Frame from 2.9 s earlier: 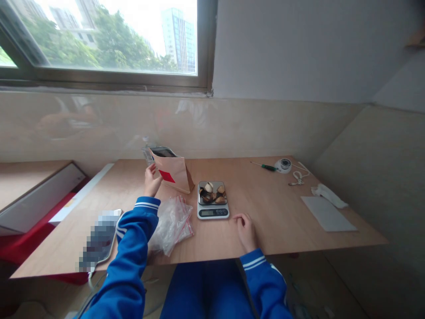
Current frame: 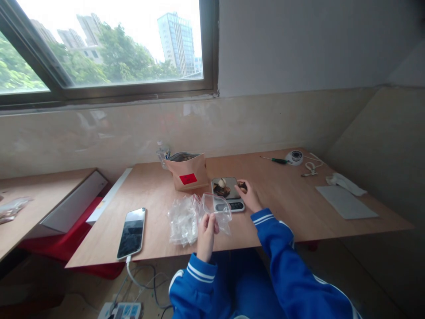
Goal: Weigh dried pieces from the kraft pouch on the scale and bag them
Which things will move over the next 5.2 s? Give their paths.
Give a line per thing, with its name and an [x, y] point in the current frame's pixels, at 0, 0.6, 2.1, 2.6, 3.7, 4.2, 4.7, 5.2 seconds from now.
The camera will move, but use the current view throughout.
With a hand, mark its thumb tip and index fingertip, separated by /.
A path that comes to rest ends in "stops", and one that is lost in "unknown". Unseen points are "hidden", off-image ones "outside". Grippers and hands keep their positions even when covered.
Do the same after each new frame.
small clear zip bag: [216, 213] [210, 207] [204, 212] [206, 212] [208, 214] [208, 213] [211, 213] [225, 219]
tan and brown dried pieces: [242, 185] [211, 205] [206, 210] [212, 211] [213, 212] [214, 212] [212, 209] [229, 219]
dark brown dried pieces: [221, 191] [221, 191] [197, 207] [197, 208] [205, 212] [204, 213] [206, 211] [222, 219]
round white dried piece: [222, 183] [222, 183] hidden hidden [201, 209] [199, 207] [202, 212] [221, 222]
left hand: [214, 213]/[215, 225] [209, 215]/[211, 220] [204, 220]/[207, 224] [204, 219]/[207, 225] [205, 221]/[208, 228] [206, 224]/[211, 227] [197, 220]/[200, 220] [212, 212]/[214, 212]
right hand: [236, 185]/[237, 181] [234, 185]/[231, 185] [216, 190]/[212, 188] [212, 185]/[210, 187] [215, 186]/[211, 181] [215, 217]/[212, 203] [227, 207]/[221, 208] [235, 208]/[231, 211]

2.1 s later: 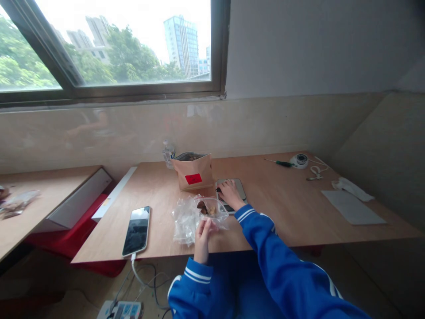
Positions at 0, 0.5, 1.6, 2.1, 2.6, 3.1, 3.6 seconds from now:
small clear zip bag: [210, 212] [212, 213] [214, 214] [214, 213] [217, 213] [231, 220] [231, 218]
tan and brown dried pieces: [212, 210] [218, 211] [220, 212] [221, 212] [219, 209] [235, 220] [238, 221]
dark brown dried pieces: [202, 207] [202, 208] [210, 212] [210, 213] [211, 211] [227, 220] [221, 222]
round white dried piece: hidden hidden [205, 209] [204, 207] [207, 212] [225, 223] [226, 213]
left hand: [211, 220]/[213, 224] [210, 219]/[213, 225] [211, 221]/[214, 228] [213, 224]/[217, 227] [204, 219]/[206, 220] [218, 212]/[220, 212] [213, 209]/[215, 211]
right hand: [221, 191]/[217, 189] [219, 185]/[216, 187] [223, 186]/[218, 181] [222, 217]/[219, 203] [234, 208]/[228, 209] [241, 209]/[237, 212] [248, 208]/[245, 213]

